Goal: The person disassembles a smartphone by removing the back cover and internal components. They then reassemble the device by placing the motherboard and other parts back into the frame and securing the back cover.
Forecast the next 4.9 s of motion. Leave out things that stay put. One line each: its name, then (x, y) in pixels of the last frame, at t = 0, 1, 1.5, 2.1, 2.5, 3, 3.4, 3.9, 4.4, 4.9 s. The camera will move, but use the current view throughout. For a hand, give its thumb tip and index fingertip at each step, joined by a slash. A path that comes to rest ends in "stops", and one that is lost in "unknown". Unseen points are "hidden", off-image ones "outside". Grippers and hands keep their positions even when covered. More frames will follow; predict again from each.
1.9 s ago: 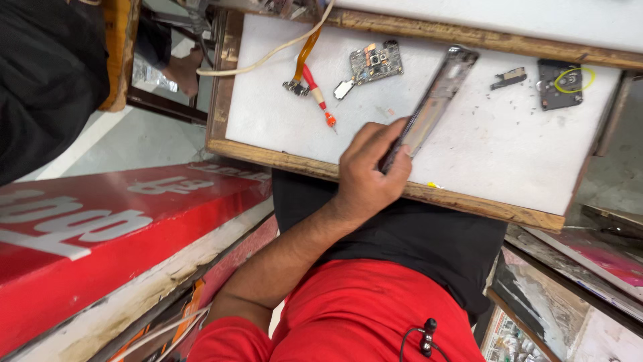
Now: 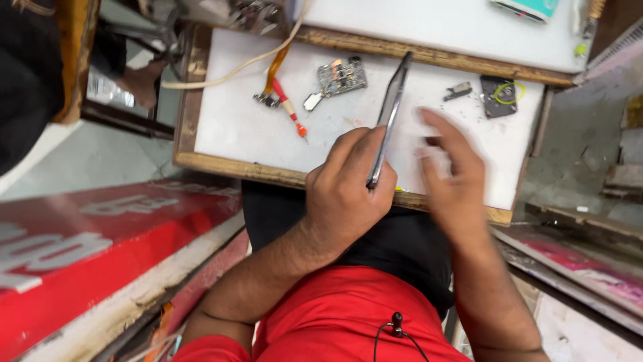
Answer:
smartphone mid-frame chassis: (390, 119) (396, 111) (409, 149) (428, 168) (426, 166) (402, 145) (394, 138) (403, 134) (409, 149) (409, 138)
left hand: (380, 158)/(378, 127) (424, 142)/(399, 104) (375, 171)/(383, 148) (371, 190)/(383, 170) (370, 187)/(384, 168) (363, 160)/(370, 140) (399, 142)/(392, 129) (398, 133)/(390, 126) (403, 154)/(398, 130) (413, 155)/(401, 131)

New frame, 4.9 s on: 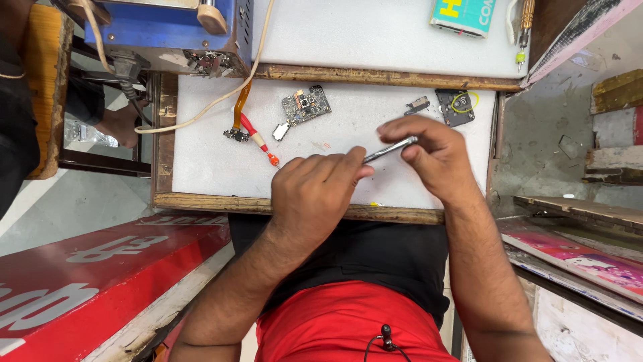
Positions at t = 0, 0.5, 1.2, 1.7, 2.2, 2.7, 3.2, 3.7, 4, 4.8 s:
smartphone mid-frame chassis: (374, 157) (401, 161) (404, 163) (407, 162) (375, 131) (365, 136) (365, 139) (364, 140) (371, 138) (372, 135)
left hand: (376, 174)/(362, 153) (409, 239)/(404, 189) (437, 233)/(410, 181) (441, 233)/(414, 179) (382, 203)/(386, 173) (358, 135)/(358, 127) (358, 134)/(358, 134) (358, 133)/(359, 132) (362, 125)/(362, 119) (351, 165)/(338, 123)
right hand: (407, 151)/(395, 142) (398, 112)/(390, 104) (391, 116)/(371, 112) (391, 116)/(372, 111) (406, 124)/(369, 90) (365, 153)/(367, 102) (359, 155)/(364, 103) (361, 153)/(363, 105) (385, 137)/(372, 94) (407, 116)/(386, 98)

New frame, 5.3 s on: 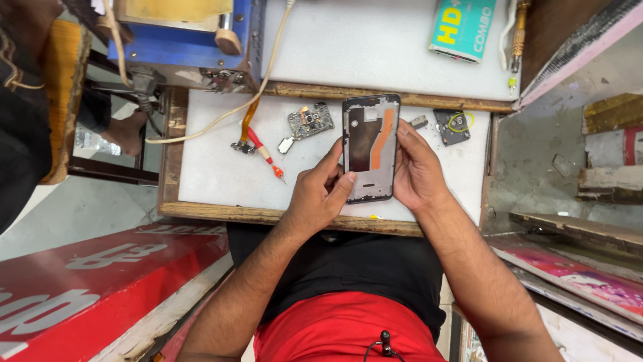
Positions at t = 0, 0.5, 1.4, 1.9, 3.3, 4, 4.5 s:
smartphone mid-frame chassis: (370, 148) (357, 147) (362, 145) (366, 146) (351, 139) (365, 141) (367, 140)
left hand: (352, 175)/(341, 136) (334, 166)/(328, 133) (341, 178)/(337, 141) (348, 181)/(338, 141) (311, 161)/(336, 154) (316, 174)/(349, 172) (314, 175)/(344, 166)
right hand: (403, 130)/(385, 118) (388, 145)/(374, 112) (383, 146)/(377, 117) (378, 149)/(379, 124) (421, 129)/(397, 111) (437, 121)/(406, 112) (443, 122)/(413, 122)

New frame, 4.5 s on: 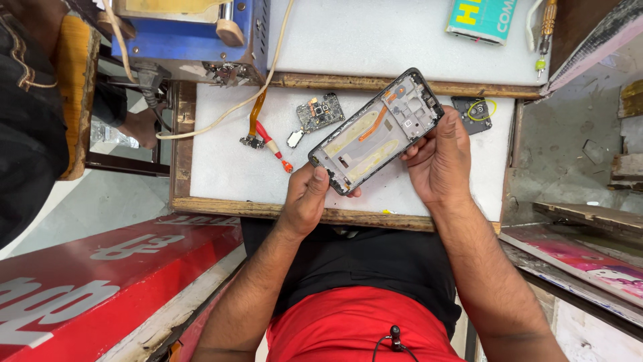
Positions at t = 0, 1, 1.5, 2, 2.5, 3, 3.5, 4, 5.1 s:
smartphone mid-frame chassis: (376, 133) (384, 124) (398, 115) (402, 114) (394, 117) (389, 119) (385, 108) (386, 104) (381, 120)
left hand: (320, 170)/(352, 160) (371, 191)/(360, 164) (369, 188)/(359, 152) (365, 185)/(360, 159) (364, 189)/(362, 170) (361, 189)/(361, 171) (375, 175)/(365, 136) (396, 164)/(375, 128) (383, 189)/(374, 154)
right hand: (457, 113)/(425, 113) (413, 132)/(383, 115) (426, 124)/(397, 108) (433, 126)/(390, 108) (428, 127)/(396, 116) (423, 127)/(391, 115) (421, 141)/(392, 114) (392, 159)/(380, 131) (413, 138)/(396, 109)

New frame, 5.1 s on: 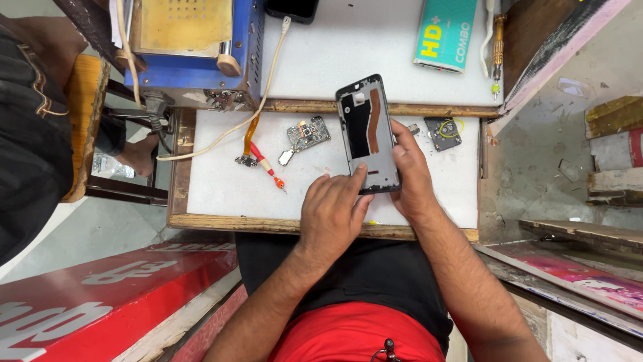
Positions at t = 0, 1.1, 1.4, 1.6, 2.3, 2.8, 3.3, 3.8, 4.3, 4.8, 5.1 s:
smartphone mid-frame chassis: (368, 135) (363, 169) (367, 164) (369, 163) (371, 163) (373, 162) (395, 149) (366, 169) stops
left hand: (372, 197)/(363, 164) (331, 152)/(335, 129) (336, 157)/(338, 137) (338, 160)/(345, 150) (345, 167)/(351, 159) (345, 166)/(350, 155) (269, 165)/(268, 152) (309, 163)/(303, 152) unknown
right hand: (398, 150)/(382, 125) (377, 161)/(372, 144) (381, 158)/(376, 143) (382, 156)/(377, 140) (384, 155)/(382, 140) (386, 158)/(386, 142) (407, 145)/(411, 115) (378, 154)/(373, 141) (379, 152)/(375, 143) (383, 152)/(378, 144) (398, 145)/(388, 134)

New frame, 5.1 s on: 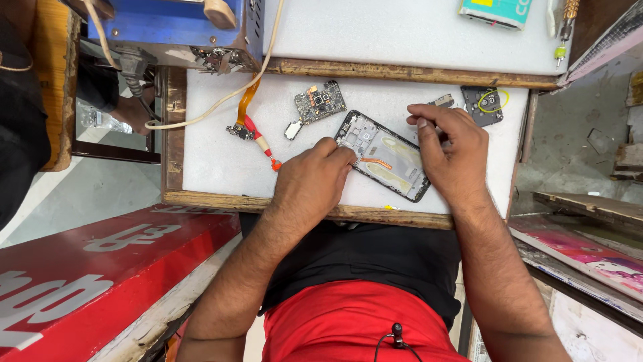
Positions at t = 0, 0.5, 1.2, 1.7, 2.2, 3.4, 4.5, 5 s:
smartphone mid-frame chassis: (384, 156) (384, 156) (384, 156) (373, 153) (387, 153) (399, 140) (397, 156) (404, 154)
left hand: (349, 168)/(351, 158) (342, 167)/(350, 160) (339, 158)/(340, 145) (284, 167)/(280, 157) (332, 171)/(331, 159) (352, 151)/(355, 138) (231, 118)/(224, 110) (234, 54)/(224, 51)
right hand: (424, 121)/(413, 108) (420, 123)/(411, 112) (408, 126)/(403, 116) (370, 180)/(373, 132) (390, 143)/(388, 117) (405, 127)/(399, 104) (407, 125)/(414, 115) (422, 124)/(427, 117)

